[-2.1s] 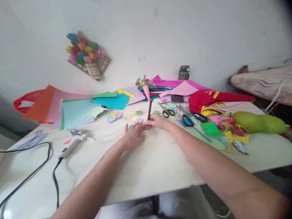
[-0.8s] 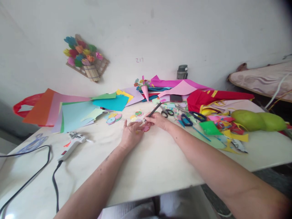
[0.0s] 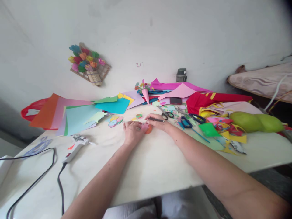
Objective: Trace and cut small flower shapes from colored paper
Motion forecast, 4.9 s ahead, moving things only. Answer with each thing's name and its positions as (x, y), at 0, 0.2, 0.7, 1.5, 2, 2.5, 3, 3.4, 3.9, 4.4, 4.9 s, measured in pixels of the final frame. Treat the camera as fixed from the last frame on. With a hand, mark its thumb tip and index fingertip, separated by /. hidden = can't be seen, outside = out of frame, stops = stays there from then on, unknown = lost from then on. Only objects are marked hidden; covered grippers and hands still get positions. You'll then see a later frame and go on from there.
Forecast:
black pen: (156, 120) (161, 113) (156, 120) (164, 112) (159, 114) (159, 119) (160, 116) (159, 118) (160, 113) (157, 118) (156, 119)
pink paper flower template: (144, 127) (139, 123) (137, 121) (129, 120) (134, 121) (137, 122) (141, 123) (142, 123) (148, 130) stops
orange paper circle: (149, 129) (144, 124) (142, 122) (154, 110) (152, 114) (152, 116) (151, 115) (151, 115) (151, 115) (151, 115) hidden
pink paper circle: hidden (154, 121) (154, 121) (154, 121) (154, 121) (154, 121) (152, 128) (149, 130) stops
left hand: (146, 128)/(142, 130) (141, 124)/(137, 127) (139, 121)/(138, 127) (130, 119)/(131, 123) (135, 122)/(133, 126) unknown
right hand: (147, 120)/(145, 119) (152, 112)/(150, 111) (144, 122)/(144, 123) (158, 110)/(158, 114) (155, 113)/(156, 115) (155, 119)/(157, 119) (154, 120)/(154, 122) (151, 122)/(152, 124) (151, 113)/(152, 117) (151, 120)/(151, 120) (150, 123)/(150, 122)

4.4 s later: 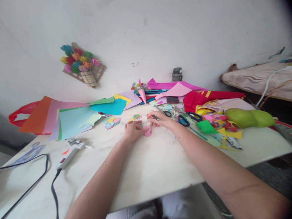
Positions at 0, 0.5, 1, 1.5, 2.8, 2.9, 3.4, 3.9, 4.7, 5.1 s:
black pen: (155, 117) (154, 119) (154, 120) (154, 119) (155, 120) (155, 121) (154, 124) (154, 125) stops
right hand: (149, 120)/(148, 120) (148, 123)/(147, 122) (148, 123)/(148, 122) (148, 123)/(148, 123) (149, 126)/(147, 121) (149, 127)/(147, 122) (151, 131)/(146, 124) stops

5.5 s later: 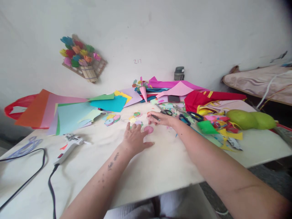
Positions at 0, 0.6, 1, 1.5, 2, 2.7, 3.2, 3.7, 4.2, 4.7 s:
black pen: (155, 117) (157, 120) (157, 123) stops
left hand: (154, 143)/(148, 132) (154, 143)/(148, 132) (149, 135)/(149, 133) (149, 136)/(149, 133) (148, 138)/(150, 131) (146, 136)/(146, 126) stops
right hand: (148, 120)/(147, 120) (151, 129)/(148, 122) (153, 131)/(147, 124) stops

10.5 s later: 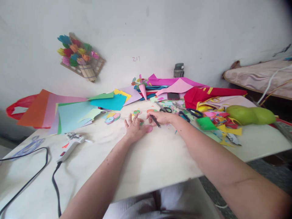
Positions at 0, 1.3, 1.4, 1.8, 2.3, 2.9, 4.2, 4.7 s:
left hand: (150, 127)/(144, 123) (147, 134)/(146, 127) (146, 135)/(146, 128) (149, 134)/(148, 126) stops

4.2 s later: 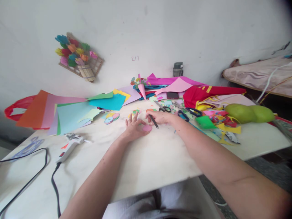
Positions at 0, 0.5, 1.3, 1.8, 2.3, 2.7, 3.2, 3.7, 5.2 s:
black pen: (153, 121) (153, 121) (154, 121) (153, 121) (154, 122) (153, 121) (153, 121) (154, 110) (151, 108)
left hand: (149, 133)/(145, 126) (148, 133)/(146, 126) (144, 126)/(144, 122) (150, 138)/(150, 130) (148, 139)/(144, 127) (155, 142)/(149, 129) (156, 141)/(151, 129) stops
right hand: (151, 125)/(147, 120) (151, 125)/(147, 120) (151, 125)/(147, 120) (150, 126)/(147, 120) (151, 125)/(147, 120) (151, 125)/(147, 120) (151, 125)/(147, 120) (146, 112)/(147, 117) (147, 121)/(150, 122)

